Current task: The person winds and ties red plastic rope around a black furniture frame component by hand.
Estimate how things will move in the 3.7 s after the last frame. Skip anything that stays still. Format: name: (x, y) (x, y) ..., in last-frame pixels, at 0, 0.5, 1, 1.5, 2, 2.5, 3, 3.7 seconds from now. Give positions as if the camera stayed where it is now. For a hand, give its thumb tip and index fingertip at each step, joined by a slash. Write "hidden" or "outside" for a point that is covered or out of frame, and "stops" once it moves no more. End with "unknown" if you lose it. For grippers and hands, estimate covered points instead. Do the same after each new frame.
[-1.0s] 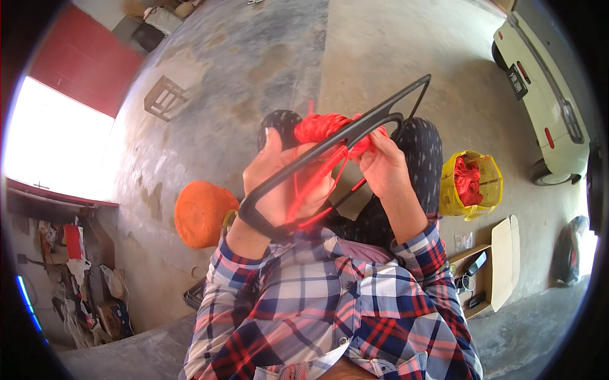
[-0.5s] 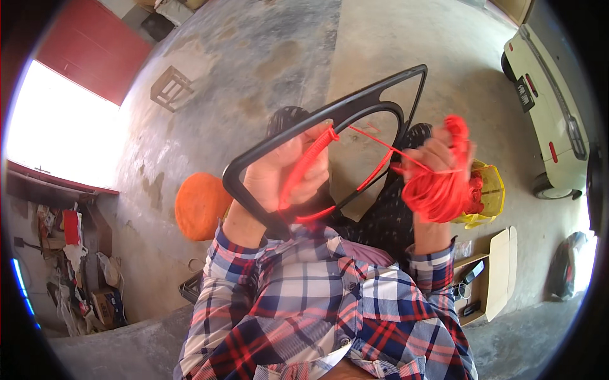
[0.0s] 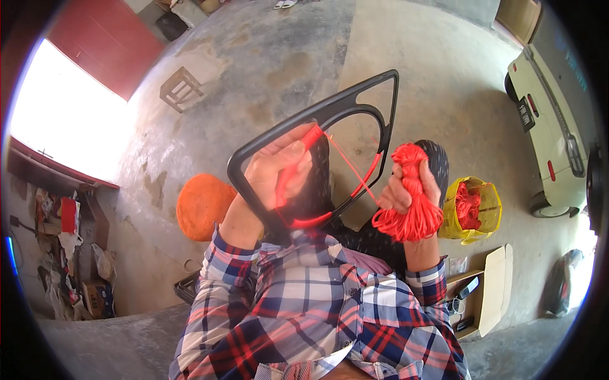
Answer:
black plastic frame with ring: (316, 122) (303, 112) (334, 113) (341, 146) (328, 149) (333, 162) (315, 146) (312, 149)
bundle of red plastic rope: (410, 198) (382, 197) (354, 103) (359, 112) (350, 103) (358, 118) (354, 198) (341, 165)
left hand: (298, 142)/(314, 125) (282, 135)/(301, 121) (308, 150)/(321, 121) (310, 181)/(326, 179) (307, 191)/(323, 179) (313, 200)/(328, 188) (288, 173)/(308, 160) (303, 154)/(309, 149)
right hand: (428, 159)/(402, 169) (390, 154)/(369, 167) (390, 88)/(377, 69) (424, 101)/(385, 83) (373, 129)/(369, 122) (372, 125)/(385, 98) (368, 165)/(347, 173) (355, 133)/(345, 137)

